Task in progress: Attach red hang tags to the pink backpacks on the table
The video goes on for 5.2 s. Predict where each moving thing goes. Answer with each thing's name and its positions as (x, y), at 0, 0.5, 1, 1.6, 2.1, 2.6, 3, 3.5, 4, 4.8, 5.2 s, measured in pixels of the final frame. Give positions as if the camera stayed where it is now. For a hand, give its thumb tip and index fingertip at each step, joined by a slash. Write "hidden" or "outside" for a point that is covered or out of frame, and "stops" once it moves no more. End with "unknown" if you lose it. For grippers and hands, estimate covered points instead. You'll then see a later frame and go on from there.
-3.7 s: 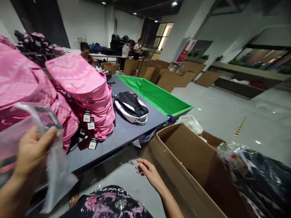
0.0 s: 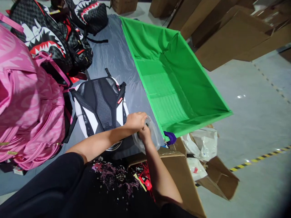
clear plastic bag: (148, 134) (143, 137) (142, 136) (140, 134) (139, 132) (137, 129) stops
black and white backpack: (101, 111) (101, 111) (101, 111) (104, 116) (103, 120) (101, 121) (100, 124) (102, 124) (101, 124) (99, 123) (99, 121)
lime green pen: hidden (155, 130) (146, 133) (138, 135) (140, 137) (143, 139) (121, 115) (113, 104) (112, 105) (110, 104) (111, 108)
left hand: (145, 117)/(145, 119) (146, 132)/(146, 129) (134, 130)/(132, 139) (111, 102)/(114, 97) (110, 104)/(108, 97) (105, 105)/(103, 102) (103, 107)/(104, 110) (110, 107)/(109, 107) stops
right hand: (137, 126)/(136, 127) (167, 129)/(166, 126) unknown

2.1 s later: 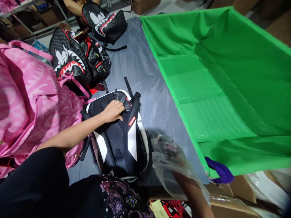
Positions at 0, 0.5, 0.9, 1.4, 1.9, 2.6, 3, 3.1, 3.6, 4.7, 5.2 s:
black and white backpack: (118, 134) (110, 137) (108, 143) (113, 140) (114, 136) (113, 134) (113, 132) (113, 133) (117, 130) (120, 130) (118, 129)
lime green pen: (164, 171) (167, 183) (136, 137) (129, 120) (128, 119) (126, 119) (126, 123) (126, 124) (118, 102) (110, 105) (122, 119)
left hand: (125, 119)/(123, 111) (118, 124)/(116, 119) (115, 127)/(116, 129) (125, 124)/(124, 123) (125, 124)/(126, 122) (126, 125)/(125, 122) (124, 125)/(124, 124) (119, 120)/(119, 117) (123, 121)/(127, 116) (119, 119)/(119, 119) (113, 117)/(115, 118)

